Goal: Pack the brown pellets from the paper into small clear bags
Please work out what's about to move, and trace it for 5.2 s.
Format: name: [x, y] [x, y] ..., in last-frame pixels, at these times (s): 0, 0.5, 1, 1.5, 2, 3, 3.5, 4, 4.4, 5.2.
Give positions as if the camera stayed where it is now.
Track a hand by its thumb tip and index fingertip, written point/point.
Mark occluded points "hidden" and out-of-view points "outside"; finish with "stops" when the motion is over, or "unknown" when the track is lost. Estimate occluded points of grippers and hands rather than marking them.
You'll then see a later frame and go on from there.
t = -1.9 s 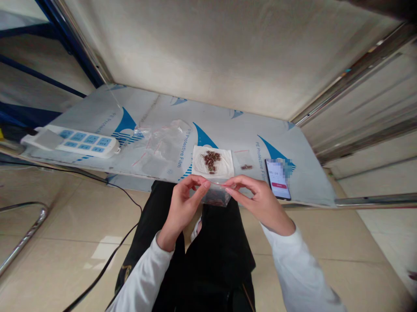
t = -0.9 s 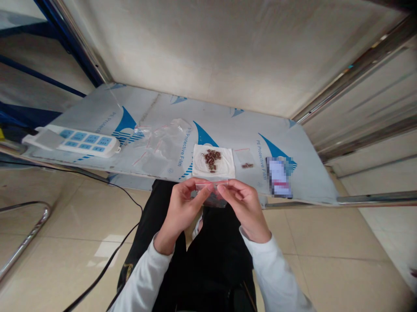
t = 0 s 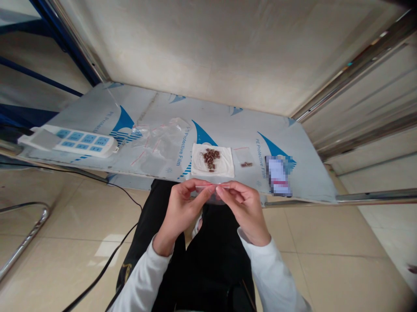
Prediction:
small clear zip bag: [212, 192] [212, 197] [213, 193] [212, 196] [243, 166] [239, 158] stops
small clear zip bag: hidden hidden hidden hidden hidden [171, 184] [193, 203] [206, 208] [196, 202] [201, 179]
left hand: [213, 188]/[213, 188] [216, 190]/[215, 191] [213, 190]/[211, 191] [208, 188]/[208, 193] [164, 168]/[167, 167] [170, 183]/[171, 181] [194, 194]/[198, 193] [224, 244]/[214, 183] [207, 204]/[201, 196] [210, 183]/[206, 174]
right hand: [218, 190]/[217, 189] [220, 192]/[219, 190] [219, 189]/[219, 187] [215, 188]/[213, 185] [243, 154]/[246, 151] [176, 183]/[168, 187] [207, 195]/[198, 198] [206, 217]/[208, 215] [214, 172]/[215, 165] [209, 172]/[208, 168]

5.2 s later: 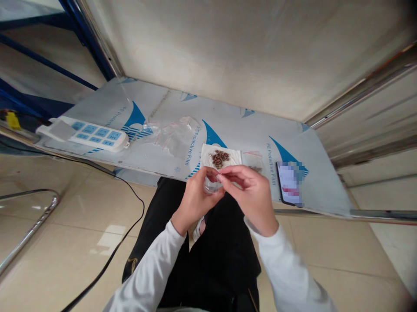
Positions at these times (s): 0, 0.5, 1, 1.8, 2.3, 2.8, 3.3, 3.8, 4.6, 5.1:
small clear zip bag: [212, 182] [212, 183] [204, 185] [205, 187] [200, 186] [204, 187] [215, 193] [213, 175] [213, 184] [216, 191]
left hand: [221, 187]/[217, 176] [221, 187]/[216, 178] [214, 186]/[207, 178] [214, 191]/[213, 181] [211, 185]/[205, 178] [213, 189]/[212, 180] [205, 186]/[203, 189] [206, 183]/[204, 184] [210, 187]/[209, 187] [206, 187]/[206, 186]
right hand: [223, 175]/[222, 171] [226, 175]/[221, 172] [220, 168]/[216, 166] [209, 191]/[202, 188] [225, 167]/[221, 166] [201, 198]/[199, 189] [230, 182]/[227, 178] [223, 166]/[222, 163] [219, 182]/[212, 181] [226, 193]/[224, 187]

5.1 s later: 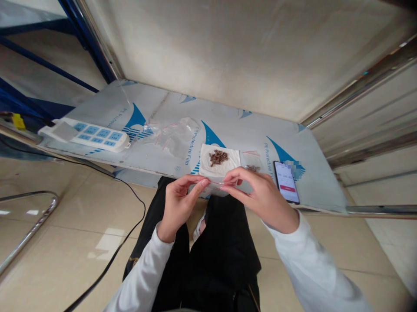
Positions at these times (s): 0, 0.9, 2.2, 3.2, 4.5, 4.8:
small clear zip bag: [215, 187] [216, 191] [220, 204] hidden [252, 160] [252, 160]
left hand: [206, 184]/[206, 183] [211, 185]/[209, 188] [227, 199]/[224, 201] [170, 152]/[162, 147] [227, 214]/[214, 177] [220, 218]/[211, 182]
right hand: [225, 188]/[223, 183] [225, 189]/[226, 189] [228, 198]/[225, 196] unknown

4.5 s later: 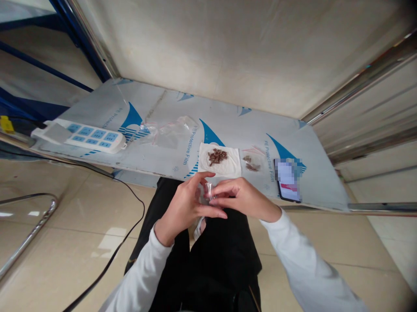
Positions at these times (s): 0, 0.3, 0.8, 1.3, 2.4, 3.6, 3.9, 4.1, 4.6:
small clear zip bag: [207, 193] [206, 201] [211, 204] [205, 200] [204, 186] [197, 188] [198, 186] [199, 186] [201, 184]
left hand: [226, 217]/[213, 178] [218, 221]/[210, 183] [225, 221]/[219, 193] [210, 202]/[208, 193] [213, 188]/[208, 180] [208, 186]/[200, 179] [208, 185]/[200, 177] [209, 185]/[201, 177] [211, 183]/[204, 175]
right hand: [211, 203]/[206, 200] [212, 209]/[204, 194] [210, 208]/[212, 217] [218, 188]/[216, 189] [222, 157]/[219, 156] [218, 163]/[213, 160] [220, 161]/[215, 160] [219, 161]/[215, 160] [220, 159]/[219, 155]

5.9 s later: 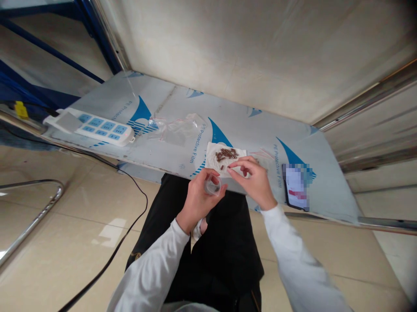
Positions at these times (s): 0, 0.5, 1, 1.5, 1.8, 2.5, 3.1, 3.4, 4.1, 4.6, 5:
small clear zip bag: [212, 185] [215, 199] [222, 205] [226, 206] [224, 207] [229, 201] [230, 205] [265, 180] [261, 163] stops
small clear zip bag: hidden hidden hidden hidden hidden hidden hidden hidden [168, 148] [198, 176] [201, 184]
left hand: [223, 186]/[217, 177] [228, 203]/[224, 178] [219, 190]/[218, 191] [224, 194]/[222, 195] [224, 195]/[223, 197] [227, 196]/[224, 198] [226, 195]/[231, 200] [195, 158]/[198, 158] [173, 156]/[165, 150] [192, 171]/[190, 171] [205, 186]/[197, 184]
right hand: [228, 171]/[227, 169] [229, 197]/[227, 200] [227, 195]/[225, 195] [231, 199]/[230, 199] [233, 200]/[231, 200] [238, 200]/[236, 202] [239, 200]/[229, 201] [271, 168]/[268, 163] [251, 172]/[251, 164] [216, 176]/[212, 165] [215, 186]/[212, 186]

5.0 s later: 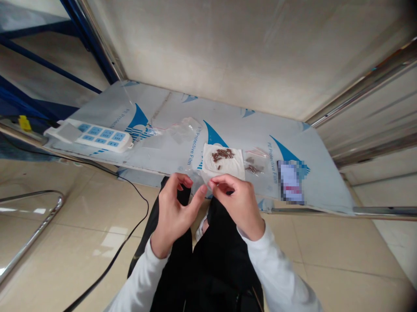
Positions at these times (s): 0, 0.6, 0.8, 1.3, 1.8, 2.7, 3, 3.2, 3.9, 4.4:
small clear zip bag: [199, 183] [207, 188] [217, 192] [205, 195] [204, 187] [204, 184] [206, 186] [206, 187] [200, 188] [213, 173]
left hand: [202, 185]/[195, 184] [211, 198]/[209, 178] [222, 206]/[221, 173] [214, 195]/[210, 188] [216, 188]/[207, 181] [213, 184]/[209, 176] [214, 188]/[212, 178] [213, 188]/[209, 180] [210, 185]/[204, 180] [221, 173]/[215, 166]
right hand: [212, 184]/[209, 184] [222, 190]/[212, 185] [220, 197]/[214, 197] [223, 176]/[219, 175] [220, 167]/[218, 167] [220, 171]/[219, 171] [212, 184]/[210, 182] [213, 179]/[208, 177] [221, 157]/[216, 157] [227, 159]/[229, 154]

